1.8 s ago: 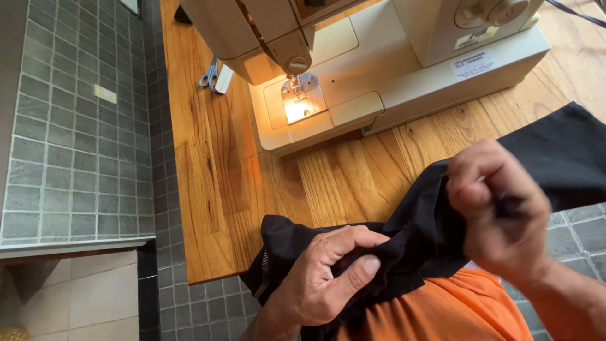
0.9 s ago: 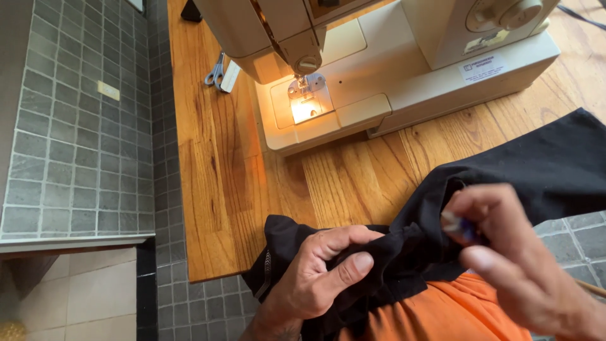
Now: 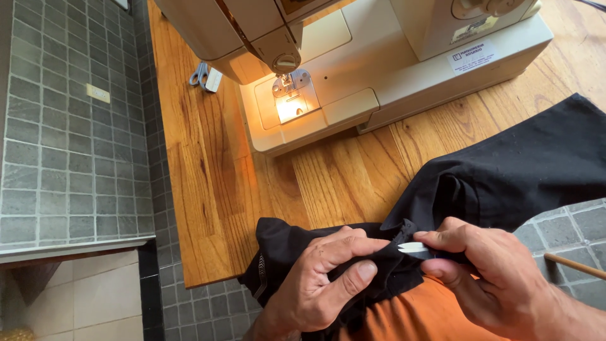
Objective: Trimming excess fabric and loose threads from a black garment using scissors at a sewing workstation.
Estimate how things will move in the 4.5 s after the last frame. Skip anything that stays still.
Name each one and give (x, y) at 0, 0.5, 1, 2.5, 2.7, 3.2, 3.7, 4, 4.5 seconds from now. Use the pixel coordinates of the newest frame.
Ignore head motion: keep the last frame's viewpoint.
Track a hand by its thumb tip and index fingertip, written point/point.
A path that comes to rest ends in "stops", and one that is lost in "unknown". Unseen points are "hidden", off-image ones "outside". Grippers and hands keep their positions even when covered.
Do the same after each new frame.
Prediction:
black garment: (431, 208) (433, 207) (432, 206) (431, 196) (435, 207) (427, 207) (432, 208) stops
blue-handled thread snips: (433, 253) (436, 256) (439, 252) (444, 228) (475, 270) (490, 235) (436, 251) (436, 250) (441, 252)
left hand: (370, 266)/(393, 251) (369, 270)/(392, 253) (373, 272)/(393, 252) (385, 275)/(408, 250) (388, 274)/(409, 244) (377, 272)/(398, 240) (383, 270)/(401, 239) (385, 272)/(403, 243) (387, 273)/(406, 243)
right hand: (432, 267)/(425, 240) (432, 272)/(429, 240) (435, 272)/(436, 233) (432, 241)/(434, 213) (417, 261)/(412, 240) (448, 219)/(460, 222) (434, 266)/(429, 240) (435, 267)/(429, 243) (437, 268)/(433, 244)

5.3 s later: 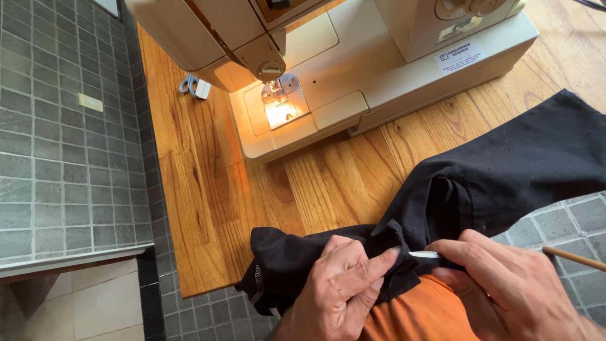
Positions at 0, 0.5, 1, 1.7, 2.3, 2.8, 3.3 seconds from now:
black garment: (422, 212) (423, 213) (424, 214) (428, 207) (415, 223) (425, 210) (403, 240)
blue-handled thread snips: (441, 259) (438, 263) (439, 262) (453, 253) (479, 209) (466, 250) (458, 196)
left hand: (381, 273)/(399, 249) (381, 271)/(402, 252) (383, 272)/(403, 252) (387, 283)/(410, 272) (390, 263)/(376, 257) (395, 263)/(378, 260) (373, 302)/(340, 268)
right hand: (441, 270)/(432, 249) (440, 275)/(435, 248) (445, 274)/(437, 248) (423, 267)/(395, 226) (433, 217)/(436, 227) (421, 246)/(416, 245) (416, 201)/(415, 202)

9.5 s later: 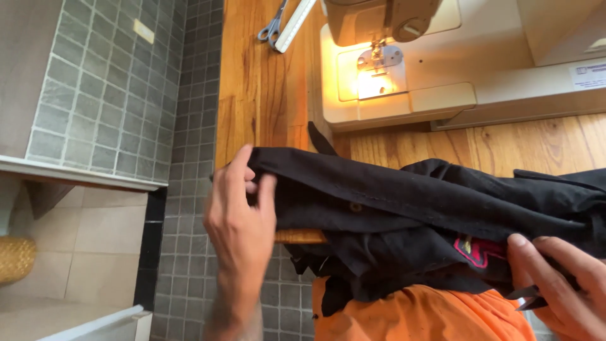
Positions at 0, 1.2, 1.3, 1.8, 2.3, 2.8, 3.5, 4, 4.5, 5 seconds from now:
black garment: (417, 223) (457, 225) (447, 222) (454, 225) (441, 224) (443, 222) (440, 222) (445, 221) stops
blue-handled thread snips: (535, 297) (584, 252) (523, 227) (524, 293) (485, 273) (474, 266) (473, 267) (486, 272) (478, 267) (490, 265)
left hand: (266, 175)/(246, 150) (450, 269)/(456, 253) (435, 256)/(450, 242) (432, 253)/(440, 249) (439, 274)/(443, 267) (445, 270)/(445, 252) (449, 269)/(445, 259) (455, 267)/(447, 262) (457, 266)/(448, 260) (454, 268)/(443, 257)
right hand: (523, 247)/(516, 239) (562, 250)/(511, 192) (531, 251)/(499, 203) (498, 304)/(513, 256) (481, 291)/(464, 248) (467, 280)/(461, 246) (469, 279)/(460, 251) (481, 288)/(475, 244) (475, 278)/(477, 244) (483, 274)/(488, 249)

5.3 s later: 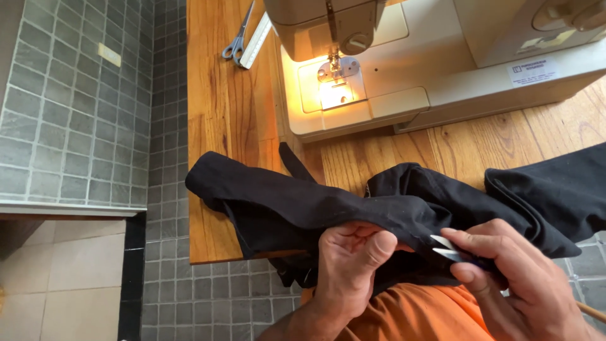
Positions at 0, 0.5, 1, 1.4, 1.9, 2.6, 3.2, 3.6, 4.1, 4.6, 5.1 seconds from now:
blue-handled thread snips: (462, 254) (441, 251) (437, 251) (435, 248) (442, 253) (449, 251) (448, 250) (446, 250) (447, 251) (448, 249) (494, 266)
left hand: (392, 240)/(397, 227) (404, 254)/(403, 255) (410, 254)/(404, 265) (412, 252)/(408, 259) (417, 253)/(410, 264) (422, 255)/(416, 253) (423, 255)/(416, 253) (425, 257)/(416, 254) (423, 254)/(418, 253) (426, 252)/(421, 250) (425, 248)/(422, 245)
right hand: (460, 269)/(449, 232) (442, 267)/(440, 232) (441, 261)/(431, 233) (440, 258)/(432, 236) (448, 261)/(440, 239) (455, 259)/(445, 236) (451, 254)/(445, 240) (452, 256)/(445, 235) (453, 258)/(445, 238) (453, 254)/(445, 240) (436, 253)/(441, 225)

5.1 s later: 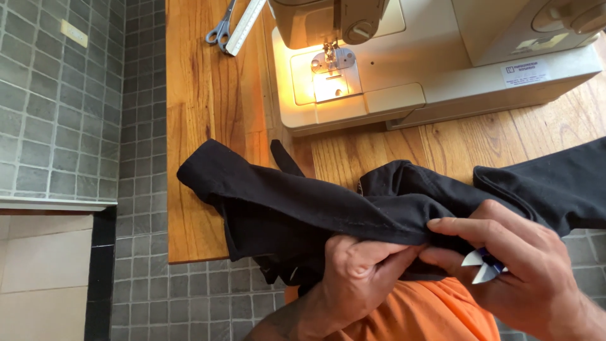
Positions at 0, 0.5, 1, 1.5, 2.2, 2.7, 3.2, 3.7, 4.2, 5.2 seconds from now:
black garment: (401, 214) (409, 208) (434, 201) (448, 204) (440, 197) (430, 203) (432, 202) (461, 201) (465, 208) (469, 210)
blue-handled thread snips: (487, 263) (506, 308) (499, 229) (499, 218) (491, 200) (500, 214) (494, 236) (489, 233) (504, 250) (465, 256)
left hand: (418, 245)/(414, 242) (389, 210)/(396, 215) (428, 215)/(408, 201) (433, 211)/(423, 199) (416, 198)/(417, 199) (398, 214)/(407, 221) (457, 257)/(438, 232) (457, 220)/(438, 217) (445, 216)/(428, 218) (449, 212)/(430, 223)
right hand: (429, 251)/(435, 222) (463, 261)/(456, 243) (457, 210)/(464, 201) (500, 225)/(493, 180) (465, 200)/(460, 199) (502, 228)/(478, 196) (504, 253)/(482, 216) (495, 246)/(466, 223) (508, 263)/(474, 230) (468, 275)/(451, 236)

